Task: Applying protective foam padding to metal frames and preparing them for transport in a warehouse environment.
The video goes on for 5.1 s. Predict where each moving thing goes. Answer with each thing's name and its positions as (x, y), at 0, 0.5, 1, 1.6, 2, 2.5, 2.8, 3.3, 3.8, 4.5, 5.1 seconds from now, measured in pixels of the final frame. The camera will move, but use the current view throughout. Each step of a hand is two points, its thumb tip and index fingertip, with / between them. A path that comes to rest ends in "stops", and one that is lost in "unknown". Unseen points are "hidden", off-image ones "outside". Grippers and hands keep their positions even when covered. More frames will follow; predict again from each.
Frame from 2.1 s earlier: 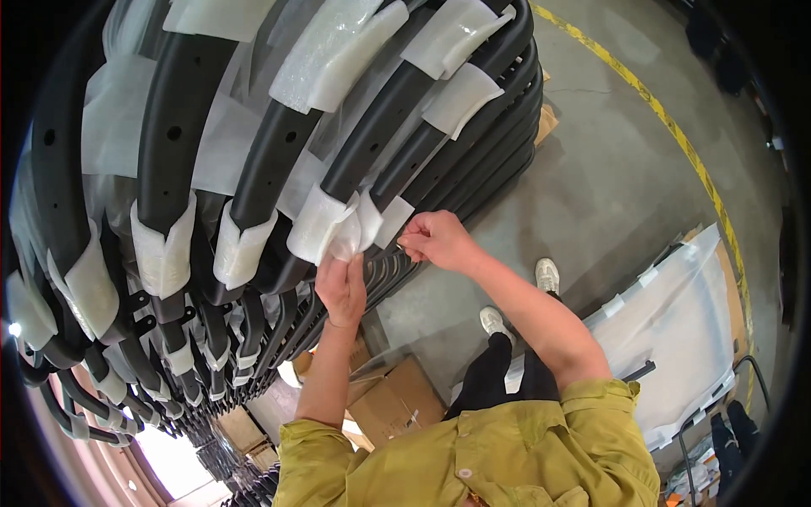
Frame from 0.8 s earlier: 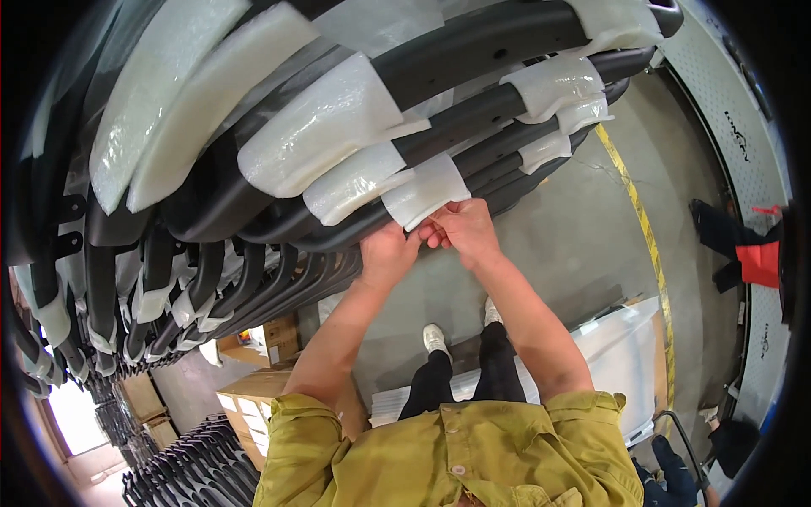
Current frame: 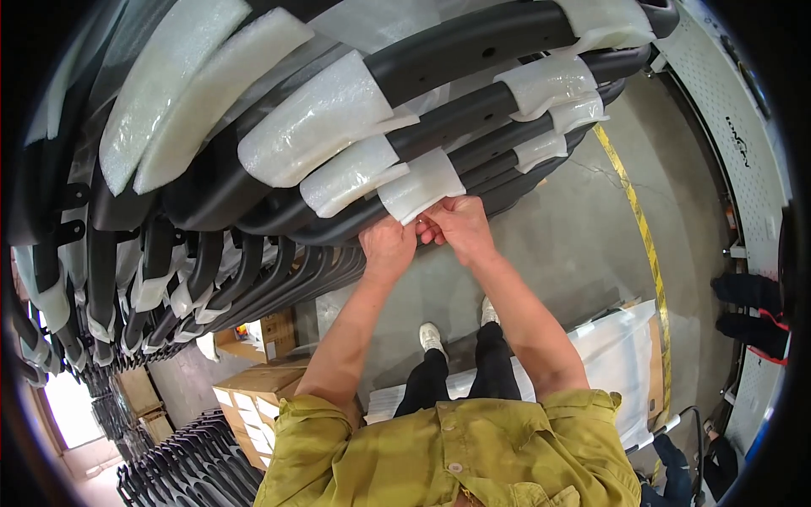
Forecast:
white foam sheet: (421, 186) (426, 184) (431, 182) (442, 177) (430, 185) (437, 182) (444, 176) (477, 177) hidden hidden (426, 204)
white foam sheet: (267, 408) (267, 408) (267, 408) (267, 408) (267, 408) (267, 408) (267, 408) (267, 408) (273, 401) (257, 389) (371, 407)
left hand: (411, 217)/(410, 213) (428, 214)/(421, 198) (425, 205)/(420, 204) (426, 194)/(419, 183) (422, 194)/(419, 184) (427, 192)/(422, 181) (429, 190)/(420, 175) (434, 222)/(426, 201) (288, 398)/(288, 413) (261, 404)/(260, 393) (345, 409)/(351, 405)
right hand: (423, 201)/(420, 216) (441, 204)/(427, 211) (439, 210)/(444, 214) (482, 179)/(481, 181) (502, 175)/(504, 178) (471, 191)/(467, 164) (494, 181)/(489, 151) (482, 177)/(461, 146) (447, 304)/(420, 273) (276, 373)/(265, 346) (442, 406)/(437, 402)

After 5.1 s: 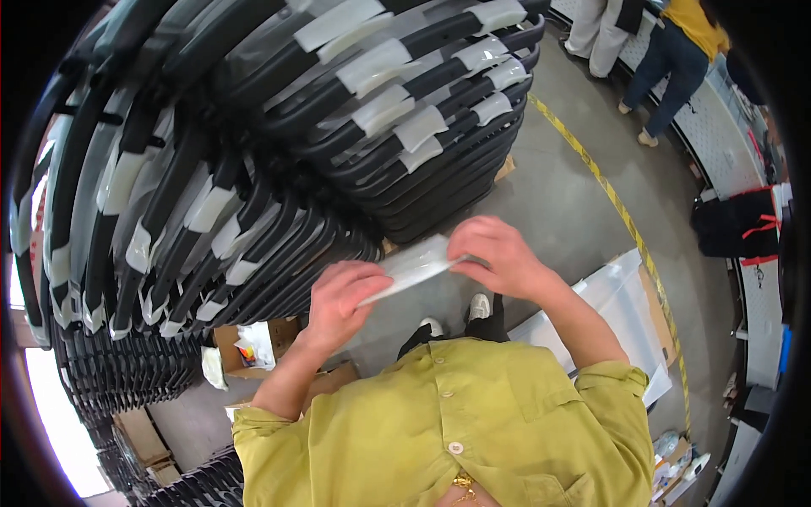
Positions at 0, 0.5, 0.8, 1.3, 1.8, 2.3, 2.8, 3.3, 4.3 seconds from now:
white foam sheet: (408, 267) (449, 243) (438, 219) (513, 181) (534, 188) (518, 198) (471, 155) (469, 156) (473, 146)
left hand: (381, 299)/(389, 281) (405, 263)/(416, 252) (403, 226)/(399, 216) (479, 181)/(469, 173) (500, 178)/(495, 174) (504, 177)/(499, 159) (451, 136)/(435, 135) (446, 146)/(437, 142) (466, 143)/(461, 133)
right hand: (464, 268)/(459, 257) (497, 271)/(492, 254) (520, 232)/(521, 196) (576, 181)/(571, 159) (619, 201)/(616, 192) (523, 215)/(515, 214) (474, 160)/(468, 160) (474, 179)/(474, 181) (478, 175)/(477, 166)

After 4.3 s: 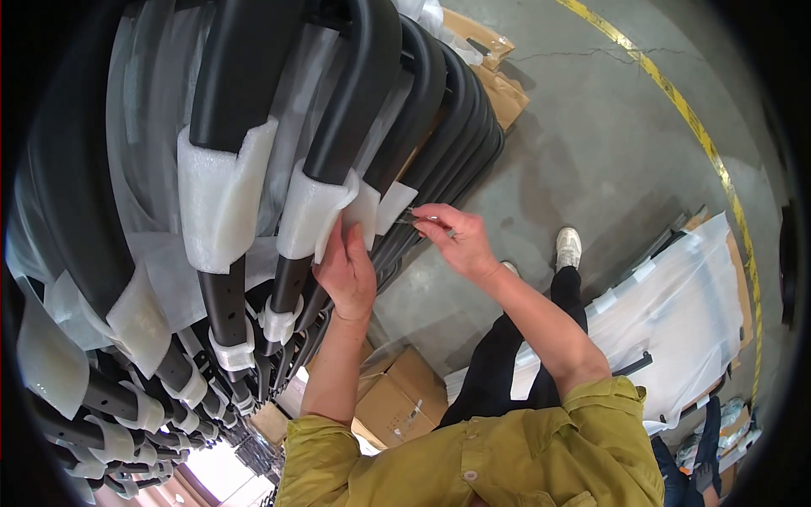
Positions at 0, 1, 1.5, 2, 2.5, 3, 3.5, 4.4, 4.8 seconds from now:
white foam sheet: (378, 209) (383, 214) (352, 193) (363, 192) (386, 209) (391, 203) (384, 205) (397, 176) (402, 161)
left hand: (353, 227)/(341, 204) (359, 223)/(344, 203) (380, 231)/(363, 222) (378, 223)/(357, 219) (371, 230)/(362, 223) (370, 217)/(361, 203) (377, 216)/(359, 197) (382, 209)/(375, 204) (382, 204)/(367, 197)
right hand: (423, 225)/(418, 208) (441, 272)/(431, 269) (371, 249)/(346, 244) (366, 212)/(342, 204) (422, 276)/(399, 278) (431, 258)/(430, 252) (411, 268)/(412, 260) (432, 274)/(402, 249) (409, 215)/(380, 196)

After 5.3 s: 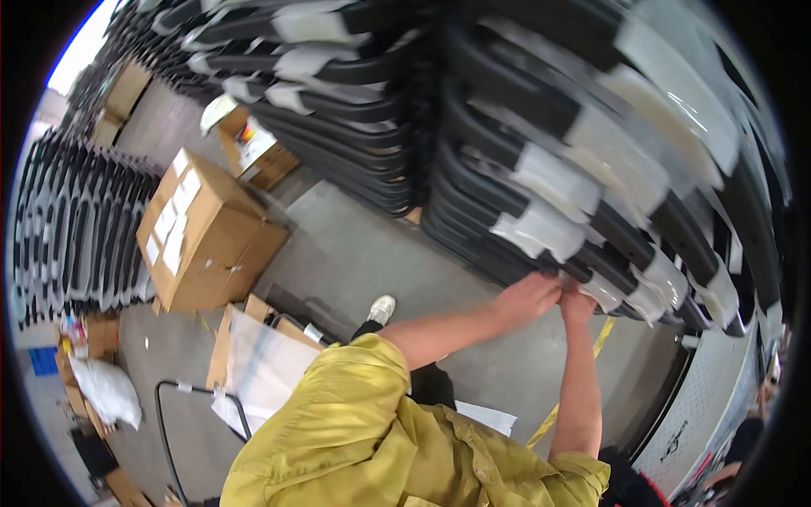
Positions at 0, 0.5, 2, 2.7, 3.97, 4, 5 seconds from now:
white foam sheet: (601, 293) hidden hidden hidden hidden hidden (570, 278)
white foam sheet: (191, 184) (191, 184) (191, 184) (200, 183) (389, 233) (398, 238) (479, 239)
left hand: (539, 309)/(551, 294) (323, 364)/(324, 359) (179, 252)/(180, 255) (187, 258)/(183, 247) (387, 223)/(393, 215) (392, 220)/(399, 211) (499, 203)/(503, 189)
right hand: (555, 286)/(574, 266) (491, 357)/(502, 327) (226, 242)/(231, 238) (214, 188)/(222, 176) (384, 257)/(389, 251) (390, 259)/(396, 253) (473, 238)/(478, 235)

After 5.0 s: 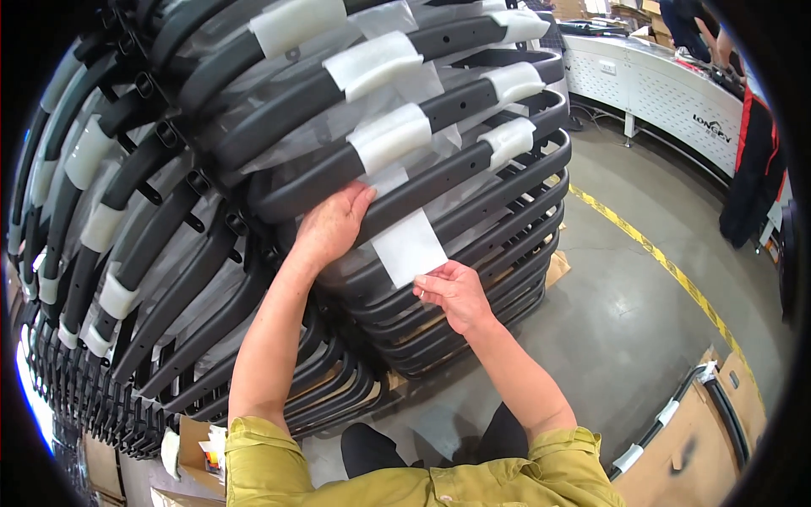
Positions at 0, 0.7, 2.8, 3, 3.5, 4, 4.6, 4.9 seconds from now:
white foam sheet: (403, 234) (412, 202) hidden hidden hidden hidden (399, 211) (399, 211)
white foam sheet: (157, 501) (157, 501) (157, 501) (157, 501) (153, 499) (154, 466) (304, 433) (337, 438)
left hand: (371, 192)/(366, 191) (396, 232)/(398, 214) outside outside (162, 502)/(163, 501) (143, 470)/(141, 469) (245, 419)/(244, 426) (280, 425)/(275, 430)
right hand: (420, 276)/(422, 271) (423, 238)/(420, 245) unknown

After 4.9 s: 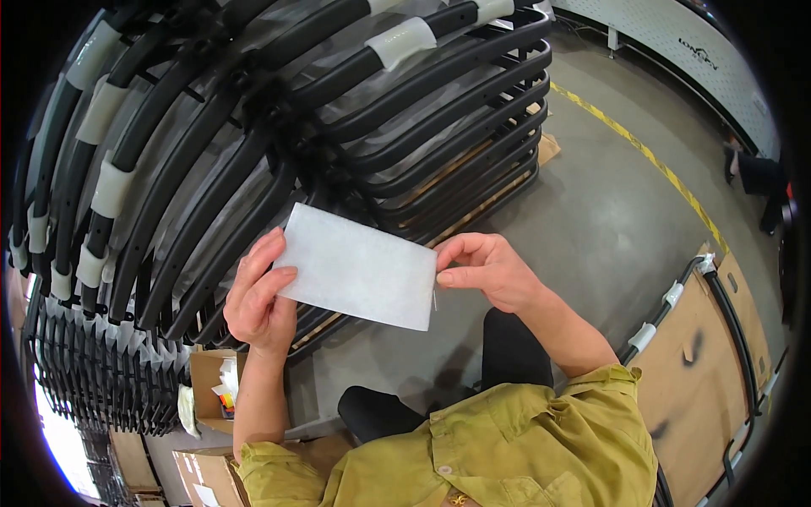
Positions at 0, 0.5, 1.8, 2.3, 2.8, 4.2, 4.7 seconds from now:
white foam sheet: (359, 266) (357, 268) (402, 298) (407, 300) (417, 303) (469, 145) (415, 105)
left hand: (291, 268)/(287, 268) (296, 258)/(299, 253) (412, 277)/(416, 275) (420, 277)/(425, 272) (430, 279)/(431, 275) (411, 113)/(405, 103) (385, 81)/(371, 98)
right hand: (447, 280)/(436, 265) (545, 264)/(543, 247) (432, 281)/(430, 275) (447, 267)/(442, 258) (450, 264)/(446, 258) (498, 177)/(493, 178) (439, 116)/(433, 117)

